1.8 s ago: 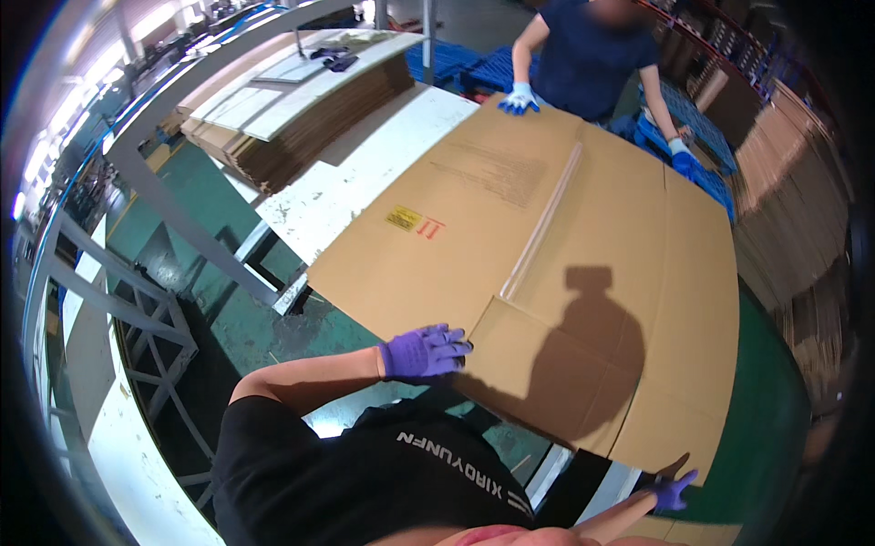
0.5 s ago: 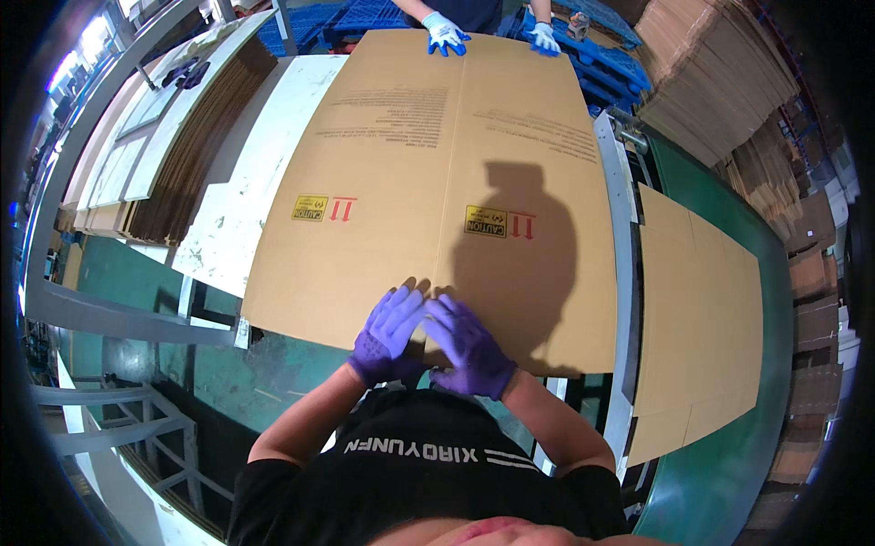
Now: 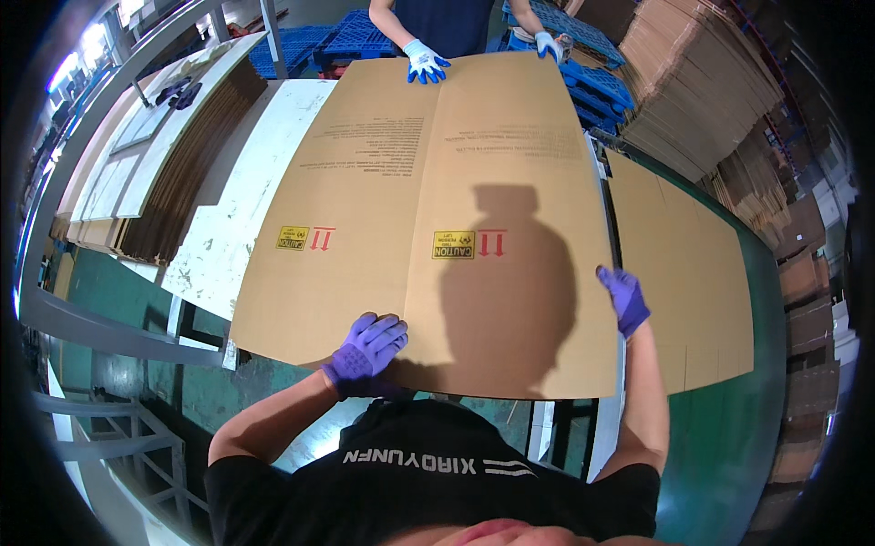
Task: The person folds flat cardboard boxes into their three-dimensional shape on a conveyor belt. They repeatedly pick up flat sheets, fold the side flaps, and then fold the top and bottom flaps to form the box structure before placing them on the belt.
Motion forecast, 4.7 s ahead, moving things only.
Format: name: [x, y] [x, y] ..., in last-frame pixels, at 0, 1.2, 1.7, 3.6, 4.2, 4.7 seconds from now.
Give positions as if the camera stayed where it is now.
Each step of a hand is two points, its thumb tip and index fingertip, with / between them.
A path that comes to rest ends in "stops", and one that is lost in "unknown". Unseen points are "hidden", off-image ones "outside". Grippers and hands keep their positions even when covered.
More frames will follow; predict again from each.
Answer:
printed brown cardboard box blank: [424, 218] [417, 220] [439, 213] [269, 297] hidden hidden
printed brown cardboard box blank: [684, 273] [684, 273] [684, 273] [523, 228] [447, 238] [460, 241]
left hand: [399, 377]/[404, 339] [407, 384]/[410, 338] [400, 381]/[403, 336] [404, 369]/[403, 337] [352, 406]/[356, 386] [384, 387]/[397, 353]
right hand: [596, 269]/[604, 286] [434, 299]/[449, 263] [535, 315]/[545, 289] [512, 385]/[516, 373] [366, 368]/[355, 373] [676, 374]/[675, 371]

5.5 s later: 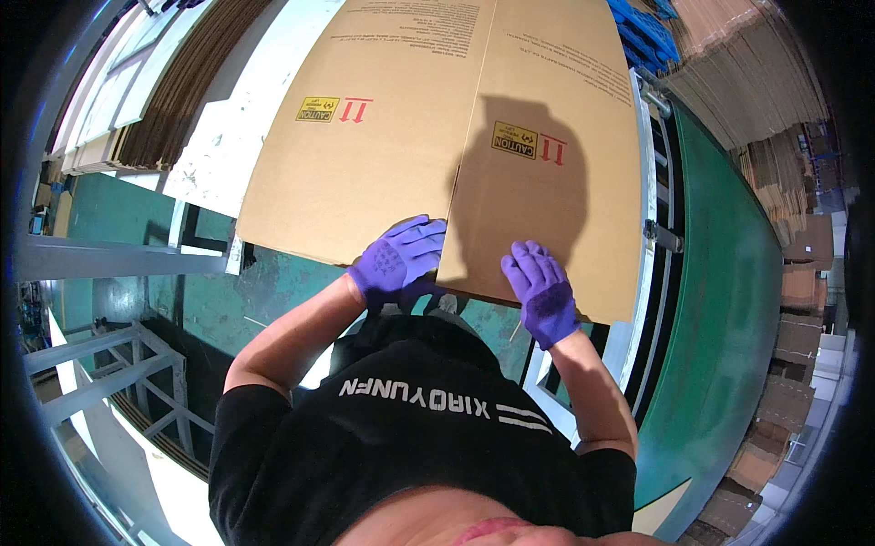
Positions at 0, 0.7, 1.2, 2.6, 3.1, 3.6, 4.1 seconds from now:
printed brown cardboard box blank: [458, 136] [464, 126] [468, 109] [500, 120] [462, 102] [505, 112] [505, 112]
printed brown cardboard box blank: [659, 516] [659, 516] [659, 516] [659, 516] [702, 278] [754, 297] [719, 283]
left hand: [436, 285]/[438, 260] [437, 286]/[447, 235] [431, 277]/[441, 230] [417, 273]/[433, 236] [374, 269]/[395, 228] [656, 336]/[650, 294] [667, 340]/[669, 328]
right hand: [519, 281]/[507, 256] [613, 237]/[639, 223] [607, 24]/[616, 53] [632, 227]/[637, 216] [630, 373]/[641, 362] [717, 353]/[720, 345] [644, 359]/[639, 346]

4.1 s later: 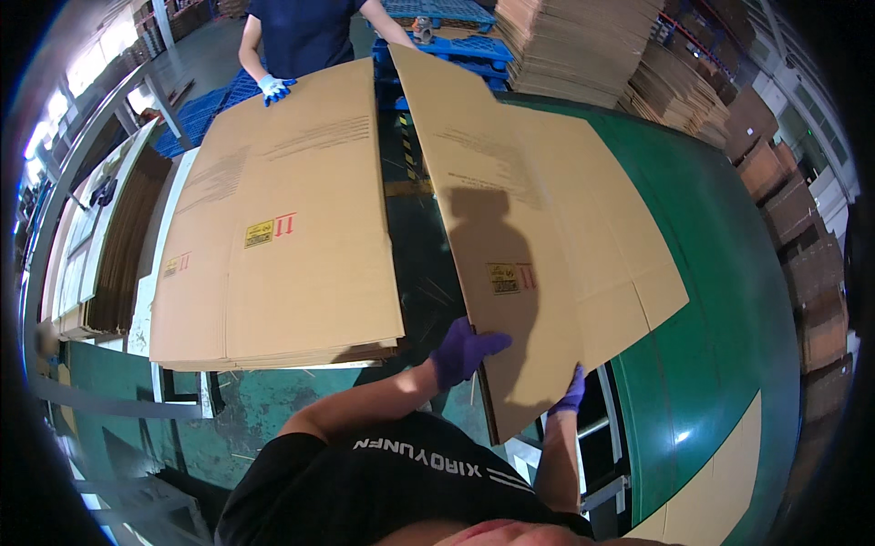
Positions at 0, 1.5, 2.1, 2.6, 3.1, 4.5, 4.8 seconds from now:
printed brown cardboard box blank: [540, 232] [274, 213] [229, 230] [195, 241] [191, 222] [261, 209] [228, 211]
left hand: [505, 338]/[511, 322] [244, 367]/[241, 350] [249, 369]/[243, 351] [245, 363]/[241, 339] [244, 356]/[242, 340] [250, 368]/[251, 347] [254, 368]/[254, 340]
right hand: [582, 363]/[572, 352] [513, 311]/[535, 299] [382, 292]/[392, 270] [304, 353]/[284, 339] [430, 208]/[445, 202] [446, 198]/[465, 214] [432, 201]/[444, 218]

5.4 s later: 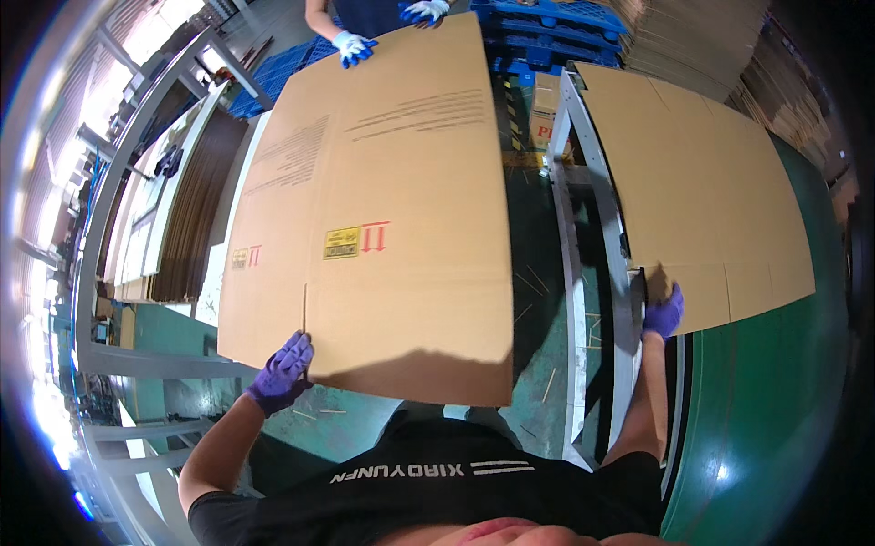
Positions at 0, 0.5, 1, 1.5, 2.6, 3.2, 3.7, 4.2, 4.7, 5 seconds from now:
printed brown cardboard box blank: [355, 218] [368, 199] [358, 204] [353, 212] hidden hidden hidden hidden hidden hidden
printed brown cardboard box blank: [690, 198] [700, 210] [675, 213] [666, 187] [351, 221] [402, 214] [322, 238] [323, 223] [373, 220] [386, 248]
left hand: [311, 386]/[311, 350] [303, 384]/[303, 348] [309, 382]/[307, 346] [315, 381]/[313, 346] [276, 391]/[276, 371] [316, 378]/[312, 353] [323, 378]/[318, 352] [319, 375]/[316, 351] [321, 375]/[324, 361] [319, 386]/[326, 380]
right hand: [659, 296]/[671, 281] [659, 333]/[672, 309] [706, 366]/[704, 359] [691, 318]/[680, 297] [287, 374]/[290, 368] [714, 350]/[702, 323] [383, 373]/[361, 345] [378, 384]/[357, 352] [579, 217]/[575, 228] [580, 211]/[605, 217]

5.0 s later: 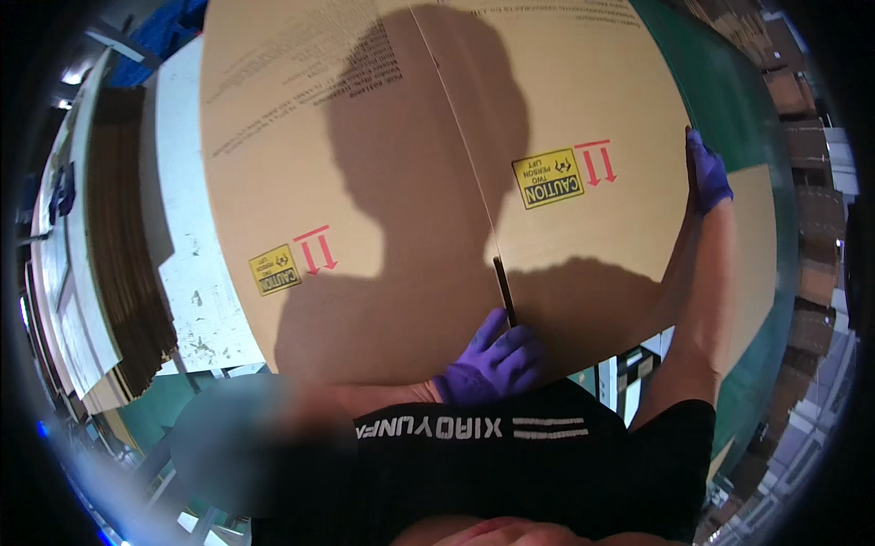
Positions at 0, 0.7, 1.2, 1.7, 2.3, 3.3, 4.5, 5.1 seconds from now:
printed brown cardboard box blank: [465, 171] [452, 132] [521, 139] [436, 96] [457, 124] hidden hidden hidden
printed brown cardboard box blank: [745, 259] [745, 259] [745, 259] [751, 140] [725, 139] [665, 350] [769, 405] [599, 480]
left hand: [523, 373]/[539, 362] [528, 368]/[538, 351] [496, 374]/[494, 347] [430, 387]/[431, 357] [443, 378]/[444, 351] [500, 355]/[507, 340] [514, 388]/[500, 354] [507, 371]/[508, 357]
right hand: [686, 131]/[688, 132] [668, 125]/[670, 141] [689, 218]/[697, 208] [673, 201]/[681, 184] [685, 216]/[678, 212] [535, 365]/[489, 361] [774, 221]/[764, 205] [580, 335]/[557, 322]

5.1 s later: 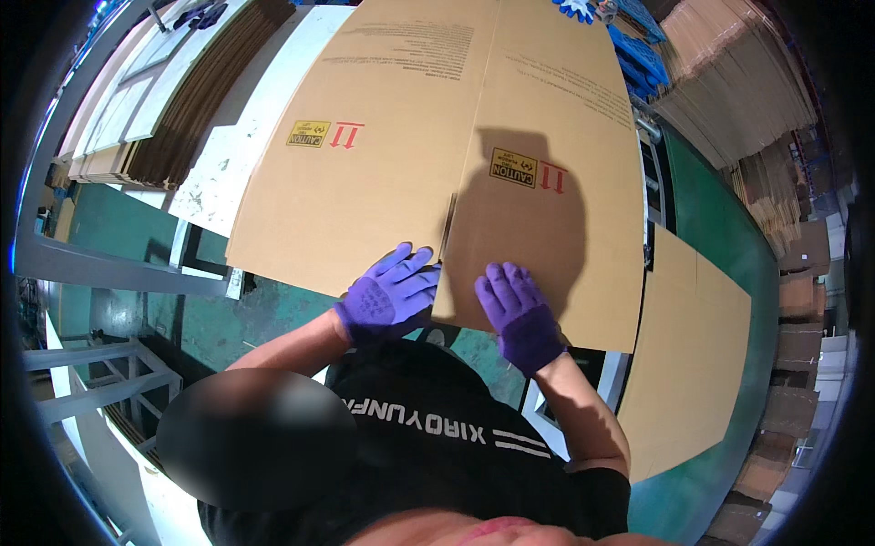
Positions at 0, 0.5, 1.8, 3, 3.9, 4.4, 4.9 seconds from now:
printed brown cardboard box blank: [458, 164] [466, 127] [477, 129] [542, 162] [506, 168] hidden hidden
printed brown cardboard box blank: [688, 348] [688, 348] [688, 348] [723, 258] [700, 199] [490, 159] [510, 171]
left hand: [423, 311]/[430, 293] [427, 301]/[437, 282] [419, 302]/[441, 285] [405, 304]/[415, 261] [402, 307]/[422, 258] [429, 311]/[435, 288] [400, 339]/[407, 299]
right hand: [500, 312]/[483, 279] [493, 328]/[478, 292] [618, 200]/[629, 207] [699, 336]/[704, 331] [718, 322]/[712, 309] [455, 298]/[438, 284] [381, 313]/[364, 315]

